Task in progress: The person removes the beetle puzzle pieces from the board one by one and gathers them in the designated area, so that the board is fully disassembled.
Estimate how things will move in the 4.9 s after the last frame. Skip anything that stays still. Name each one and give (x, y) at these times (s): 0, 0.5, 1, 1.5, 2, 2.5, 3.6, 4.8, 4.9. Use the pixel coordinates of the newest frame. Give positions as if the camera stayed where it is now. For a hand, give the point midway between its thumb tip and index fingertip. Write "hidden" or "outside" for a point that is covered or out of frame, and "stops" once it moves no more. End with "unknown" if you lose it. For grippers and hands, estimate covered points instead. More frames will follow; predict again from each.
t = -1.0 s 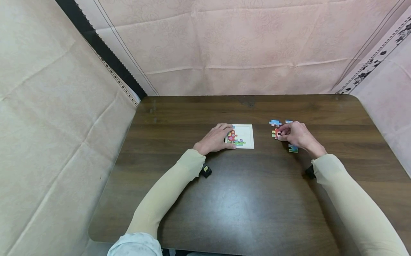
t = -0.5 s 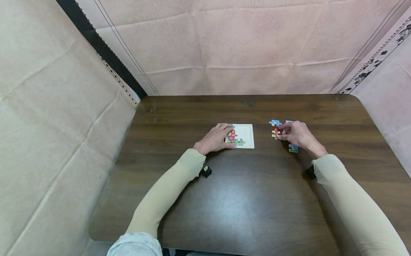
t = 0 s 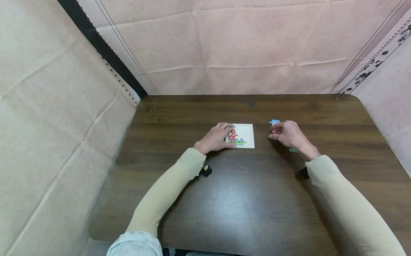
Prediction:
green and blue puzzle edge piece: (240, 142) (240, 142) (240, 142) (239, 142) (240, 142) (240, 142) (249, 142) (272, 144) (273, 144)
right hand: (269, 133) (250, 137) (240, 143) (241, 144) (240, 143) (240, 143) (251, 142) (274, 146) (276, 146)

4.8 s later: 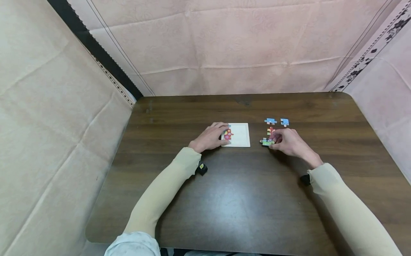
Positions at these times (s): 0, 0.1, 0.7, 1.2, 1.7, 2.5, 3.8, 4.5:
right hand: (269, 144) (271, 144) (274, 146) (274, 146) (275, 138) (238, 130) (226, 126) (229, 127)

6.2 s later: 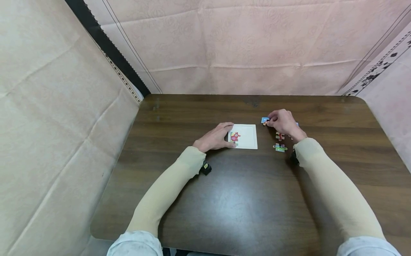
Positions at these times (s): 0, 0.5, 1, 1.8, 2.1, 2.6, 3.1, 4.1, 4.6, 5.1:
red and yellow puzzle edge piece: (235, 135) (235, 135) (235, 135) (235, 135) (235, 135) (235, 135) (235, 134) (236, 134) (241, 132) (249, 132)
right hand: (266, 121) (267, 122) (268, 122) (253, 127) (244, 132) (236, 136) (236, 136) (236, 135) (242, 134) (249, 134)

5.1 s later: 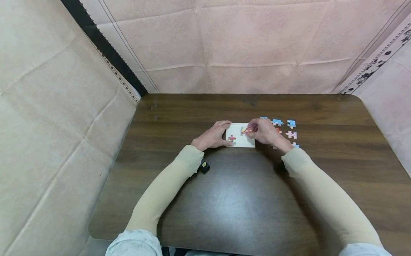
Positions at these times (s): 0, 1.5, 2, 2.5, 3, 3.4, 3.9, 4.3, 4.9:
red and yellow puzzle edge piece: (247, 131) (264, 130) stops
right hand: (247, 132) (264, 132) (263, 131) (249, 135) (236, 140) (233, 142) (233, 142) (232, 142) (239, 141)

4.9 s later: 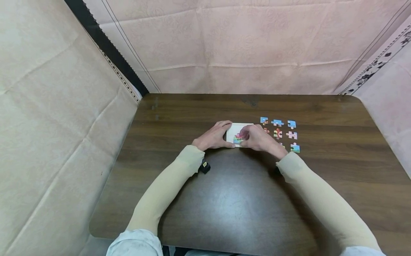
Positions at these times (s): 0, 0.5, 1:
pink and green puzzle corner piece: (238, 139) (249, 139) (261, 140)
right hand: (239, 141) (250, 140) (262, 141)

